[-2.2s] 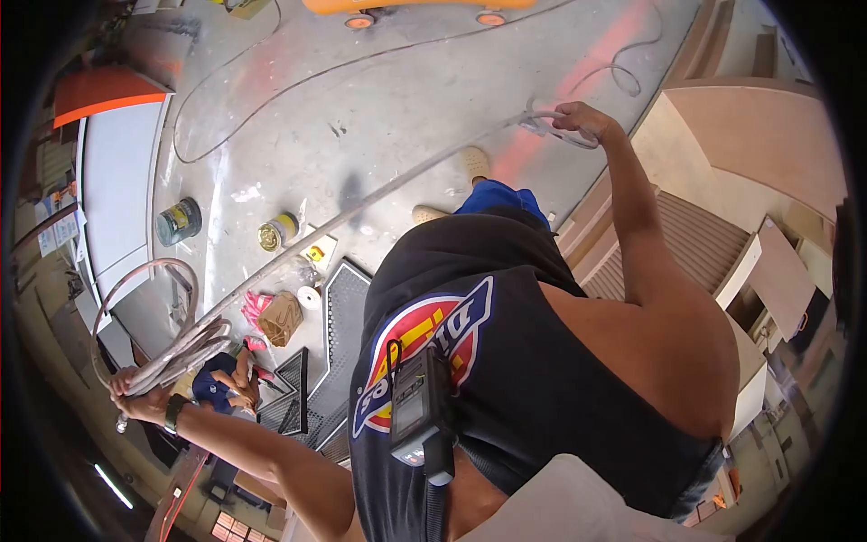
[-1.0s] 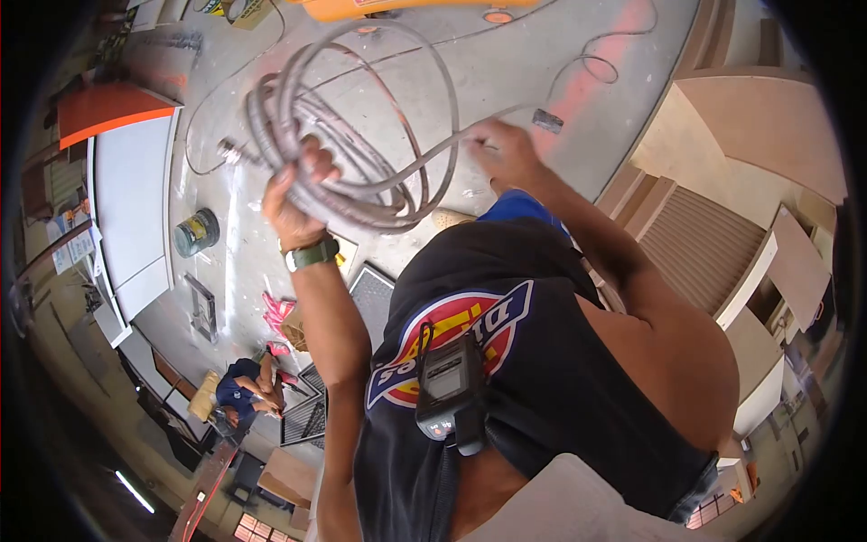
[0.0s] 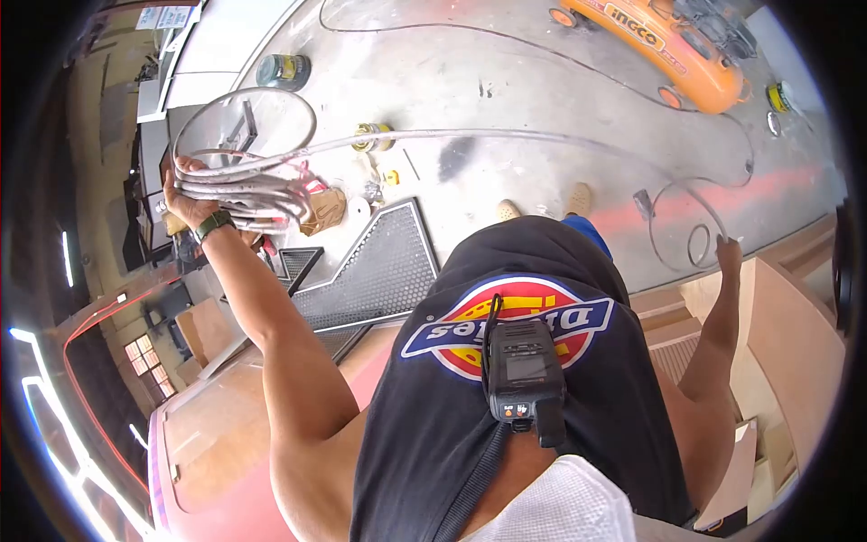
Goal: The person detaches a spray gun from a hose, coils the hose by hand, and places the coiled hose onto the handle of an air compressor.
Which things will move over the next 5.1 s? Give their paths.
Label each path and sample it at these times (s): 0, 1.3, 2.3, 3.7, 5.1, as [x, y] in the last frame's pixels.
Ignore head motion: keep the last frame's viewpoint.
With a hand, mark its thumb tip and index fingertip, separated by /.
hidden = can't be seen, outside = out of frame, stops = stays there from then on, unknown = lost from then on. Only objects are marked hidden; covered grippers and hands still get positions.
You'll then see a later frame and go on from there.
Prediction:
grey air hose: [251, 187] [469, 95] [449, 104] [286, 106] [434, 125]
left hand: [168, 176]/[178, 162] [395, 71]/[417, 37] [341, 64]/[354, 72] [130, 89]/[153, 51] [422, 81]/[441, 80]
right hand: [717, 233]/[721, 243] [514, 130]/[518, 134] [503, 149]/[517, 99] [572, 158]/[566, 134] [460, 119]/[458, 100]

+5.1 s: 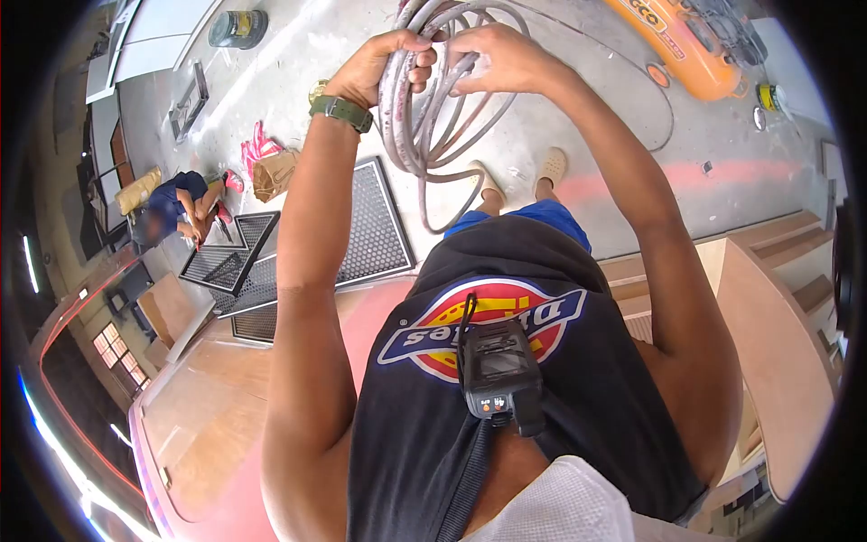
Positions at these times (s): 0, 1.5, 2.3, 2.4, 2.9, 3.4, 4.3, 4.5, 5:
grey air hose: [431, 95] [330, 97] [383, 112] [375, 116] [406, 18] [463, 49] [359, 107] [411, 86] [420, 78]
left hand: [424, 41]/[445, 40] [237, 118]/[246, 118] [284, 106]/[297, 92] [277, 110]/[290, 92] [273, 26]/[289, 12] outside [340, 94]/[343, 95] [364, 78]/[380, 73] [399, 65]/[412, 57]
right hand: [462, 90]/[462, 65] [714, 97]/[699, 87] [608, 81]/[606, 120] [595, 118]/[606, 138] [559, 42]/[578, 48] [580, 71]/[594, 77] [626, 8]/[624, 12] [441, 127]/[442, 113] [473, 116]/[487, 107]

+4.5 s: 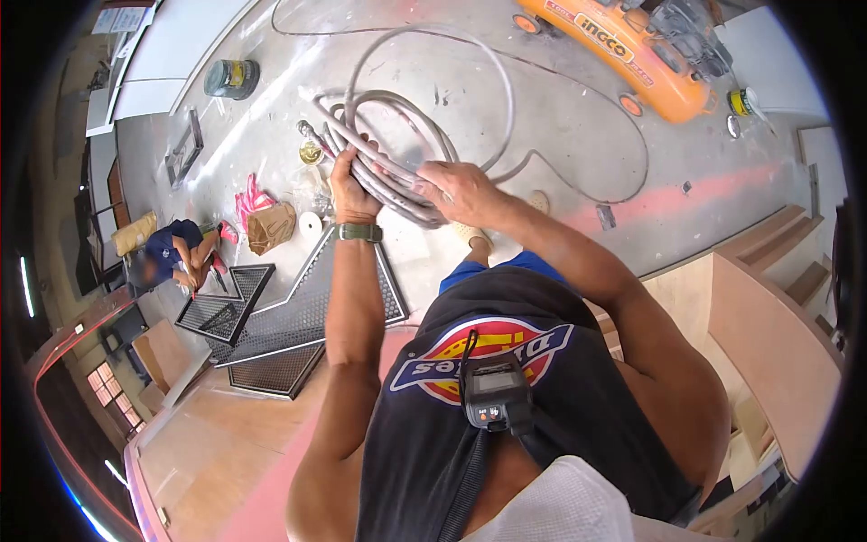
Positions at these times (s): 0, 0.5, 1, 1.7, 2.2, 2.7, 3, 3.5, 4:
grey air hose: [393, 152] [401, 146] [424, 136] [337, 186] [321, 201] [347, 207] [326, 183] [221, 327] [268, 156]
left hand: [351, 145]/[365, 139] [381, 134]/[392, 125] [383, 162]/[449, 94] [219, 178]/[215, 148] [249, 179]/[253, 145] [231, 205]/[231, 179] [140, 284]/[151, 272] [129, 307]/[135, 293] [248, 147]/[270, 134]
right hand: [422, 189]/[422, 176] [449, 179]/[461, 169] [445, 63]/[431, 75] [484, 221]/[489, 168] [417, 247]/[401, 200] [448, 243]/[439, 178] [498, 206]/[503, 205] [700, 187]/[711, 191] [537, 63]/[534, 51]

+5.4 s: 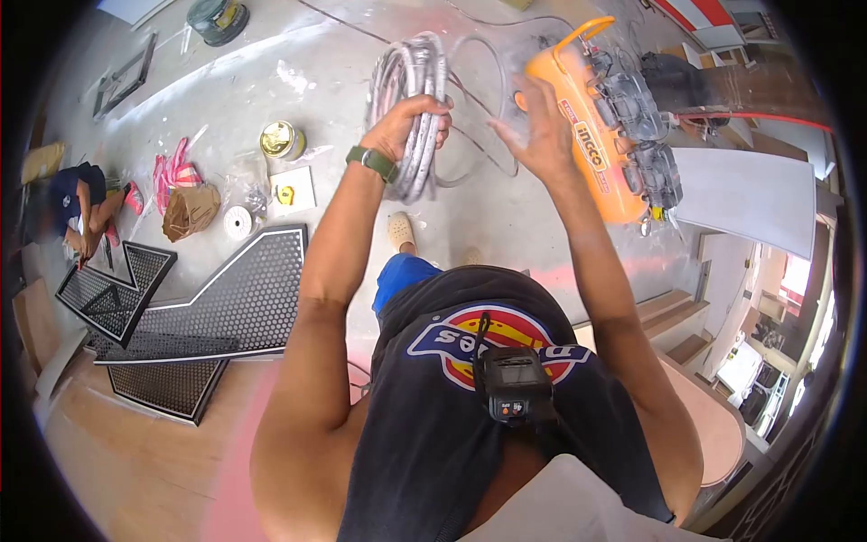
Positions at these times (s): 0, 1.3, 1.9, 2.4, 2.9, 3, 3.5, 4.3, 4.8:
grey air hose: [410, 115] [324, 181] [394, 222] [126, 259] [125, 492] [139, 484] [188, 300] [351, 99] [360, 144]
left hand: [441, 107]/[452, 110] [332, 140]/[352, 123] [357, 305]/[334, 245] unknown
right hand: [496, 120]/[512, 85] [397, 233]/[383, 203] [393, 79]/[390, 96] [410, 65]/[409, 42] [491, 96]/[496, 96] [513, 105]/[518, 103] [524, 100]/[520, 94] [390, 2]/[400, 4] [422, 68]/[434, 54]

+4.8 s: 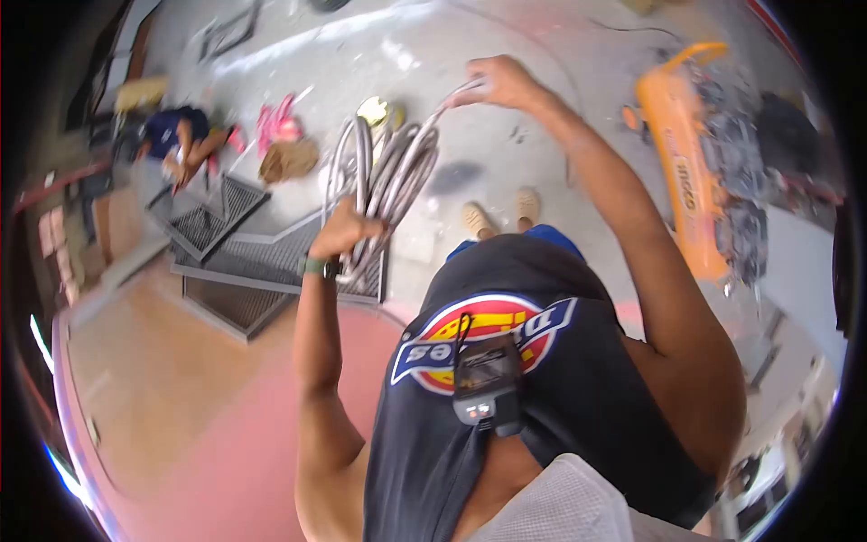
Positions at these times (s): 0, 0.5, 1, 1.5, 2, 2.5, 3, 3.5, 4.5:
grey air hose: [386, 176] [343, 161] [349, 170] [316, 167] [335, 179] [354, 190] [261, 323] [264, 148] outside
left hand: [390, 227]/[387, 196] [295, 173]/[301, 174] [282, 184]/[292, 173] [286, 138]/[294, 140] unknown
right hand: [459, 100]/[481, 80] [539, 100]/[551, 102] [663, 89]/[671, 86] [607, 93]/[602, 83] unknown

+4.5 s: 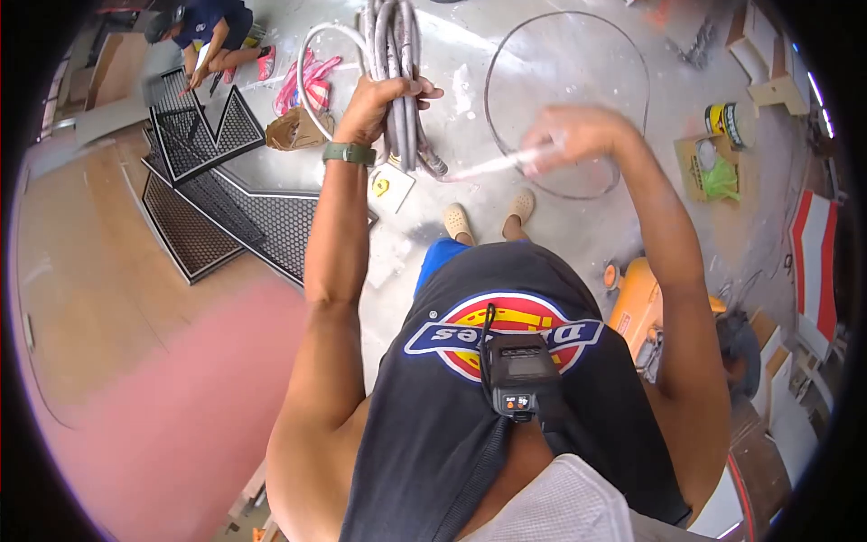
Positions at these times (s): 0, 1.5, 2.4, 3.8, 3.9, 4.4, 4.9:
grey air hose: [397, 84] [545, 85] [508, 55] [584, 54] [577, 60] [526, 103] [457, 110]
left hand: [412, 86]/[420, 80] [572, 87]/[579, 84] [480, 8]/[483, 5] [544, 75]/[521, 61] [561, 75]/[541, 55] [509, 83]/[519, 81] [404, 75]/[433, 58]
right hand: [536, 175]/[534, 163] [629, 128]/[629, 125] [627, 151]/[629, 140] [567, 26]/[551, 28] [550, 35]/[531, 43] [566, 65]/[558, 79] [676, 135]/[670, 136]

